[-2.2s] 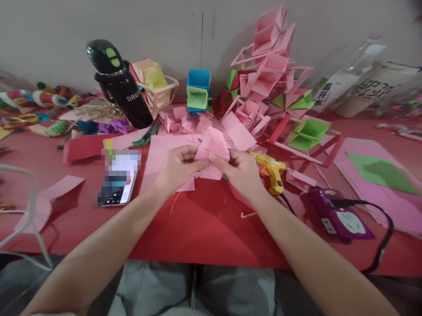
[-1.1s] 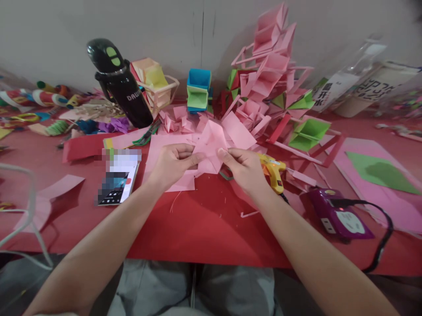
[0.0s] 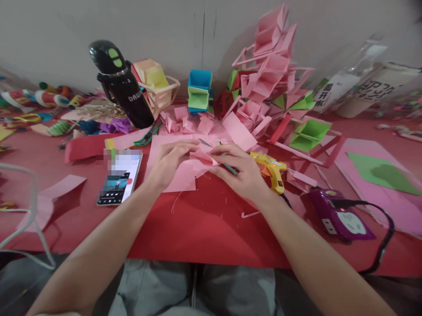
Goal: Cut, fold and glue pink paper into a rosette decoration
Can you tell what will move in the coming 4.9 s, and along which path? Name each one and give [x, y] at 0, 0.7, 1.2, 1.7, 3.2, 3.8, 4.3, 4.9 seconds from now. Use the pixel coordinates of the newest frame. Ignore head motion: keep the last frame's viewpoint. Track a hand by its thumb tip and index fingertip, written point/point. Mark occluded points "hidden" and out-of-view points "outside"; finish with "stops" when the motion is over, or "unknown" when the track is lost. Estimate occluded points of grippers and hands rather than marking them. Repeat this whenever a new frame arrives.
folded pink paper piece: [203, 160] [204, 159] [210, 163] [210, 164] [212, 152] [209, 148] stops
left hand: [192, 150]/[201, 152] [205, 158]/[201, 147] [211, 162]/[210, 154] [212, 163]/[213, 155] [202, 151]/[203, 143] [198, 147]/[197, 139] [196, 146]/[196, 139] [197, 146]/[194, 142]
right hand: [209, 169]/[205, 162] [213, 161]/[206, 154] [216, 157]/[215, 162] [214, 158]/[213, 162] [215, 154]/[218, 163] [219, 150]/[220, 161] [219, 150]/[220, 160] [216, 153]/[219, 161]

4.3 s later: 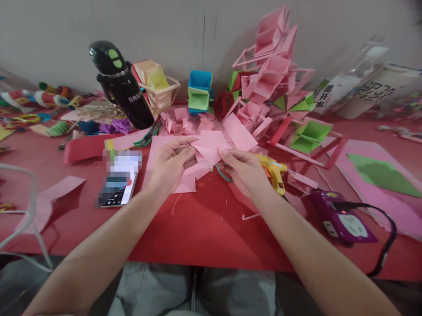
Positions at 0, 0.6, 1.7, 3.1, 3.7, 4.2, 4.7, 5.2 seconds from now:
folded pink paper piece: [209, 149] [209, 150] [212, 155] [209, 147] [210, 148] [203, 161] [205, 169] [208, 172]
left hand: [196, 148]/[196, 140] [197, 148]/[194, 143] [207, 159]/[200, 154] [209, 152]/[204, 158] [213, 157]/[196, 163] [210, 164]/[202, 166] [213, 171]/[210, 172] [218, 173]/[211, 175]

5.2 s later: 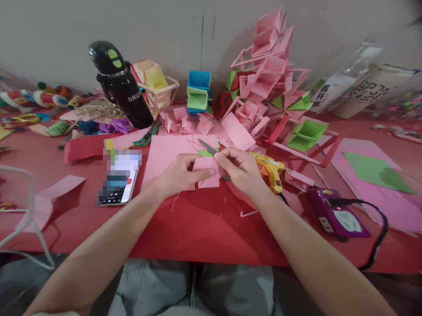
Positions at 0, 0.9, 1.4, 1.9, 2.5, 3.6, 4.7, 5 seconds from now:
folded pink paper piece: [207, 170] [205, 178] [205, 182] [216, 176] [213, 163] [208, 162] stops
left hand: [216, 171]/[210, 173] [211, 166]/[207, 170] [208, 162]/[203, 172] [214, 169]/[206, 176] [210, 162]/[192, 171] [209, 161]/[188, 170] [211, 157]/[192, 165] [210, 159]/[200, 163]
right hand: [214, 155]/[220, 167] [208, 168]/[217, 176] [208, 168]/[220, 178] [210, 158]/[214, 164] [209, 164]/[212, 165] [214, 161]/[224, 170] [212, 160]/[209, 147] [213, 161]/[208, 147]

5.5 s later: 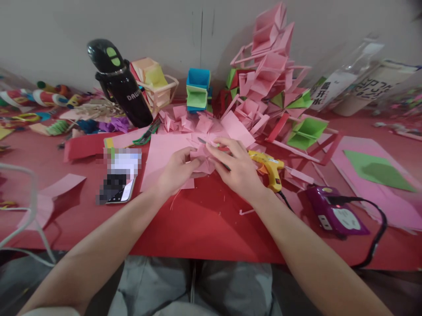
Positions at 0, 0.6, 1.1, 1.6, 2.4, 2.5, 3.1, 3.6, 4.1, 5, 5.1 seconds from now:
folded pink paper piece: [204, 160] [208, 165] [204, 176] [203, 177] [201, 179] [202, 179] [201, 179] [202, 178] [202, 176] [203, 169] [203, 169]
left hand: [206, 158]/[204, 157] [205, 162]/[205, 156] [198, 170]/[198, 170] [198, 170]/[200, 174] [197, 174]/[192, 180] [198, 170]/[194, 177] [198, 170]/[196, 168] [193, 171]/[198, 167] [198, 167]/[201, 169] [198, 168]/[199, 171] [197, 169]/[198, 173]
right hand: [214, 159]/[204, 147] [217, 158]/[203, 151] [211, 170]/[200, 168] [205, 172]/[205, 173] [213, 182]/[209, 180] [213, 182]/[209, 180] [208, 175]/[207, 178] [208, 171]/[209, 170] [207, 170]/[208, 171] [211, 168]/[204, 174] [210, 170]/[203, 175]

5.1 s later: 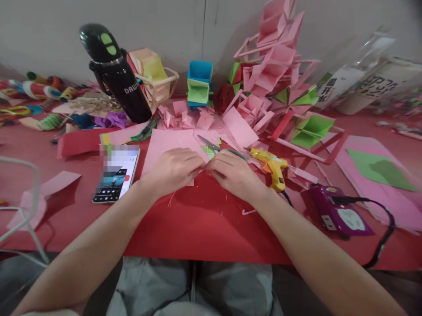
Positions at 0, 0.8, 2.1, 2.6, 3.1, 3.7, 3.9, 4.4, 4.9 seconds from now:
folded pink paper piece: [204, 168] [200, 175] [201, 173] [201, 172] [203, 170] [204, 170] [207, 171] stops
left hand: [198, 167]/[199, 171] [194, 175]/[200, 181] [192, 175]/[197, 175] [192, 175]/[195, 175] [197, 175]/[195, 175] [197, 175]/[202, 179] [193, 183]/[197, 183] [194, 191]/[202, 184] [195, 191]/[201, 185]
right hand: [212, 168]/[205, 174] [208, 176]/[200, 178] [212, 171]/[204, 175] [208, 173]/[206, 175] [210, 173]/[210, 172] [211, 174]/[210, 168] [211, 173]/[211, 168] [210, 172]/[212, 169] [211, 176]/[214, 173]

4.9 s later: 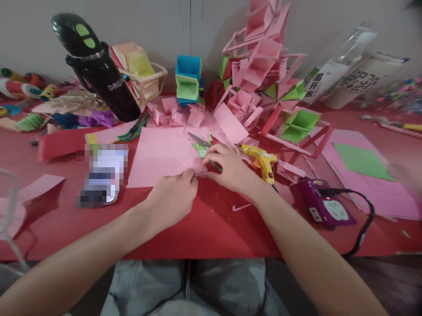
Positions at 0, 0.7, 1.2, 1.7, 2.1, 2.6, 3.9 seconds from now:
folded pink paper piece: [199, 169] [199, 161] [196, 158] [199, 152] [192, 156] [198, 162] [197, 160]
left hand: [186, 189]/[192, 183] [190, 166]/[195, 163] [190, 160]/[196, 156] [192, 164]/[202, 158] [199, 164]/[201, 143] [196, 156]/[197, 152] [200, 155]/[203, 155]
right hand: [202, 173]/[205, 170] [202, 161]/[207, 162] [195, 161]/[207, 179] [205, 158]/[211, 172] [210, 157]/[217, 166] [208, 158]/[212, 164] [200, 162]/[193, 165]

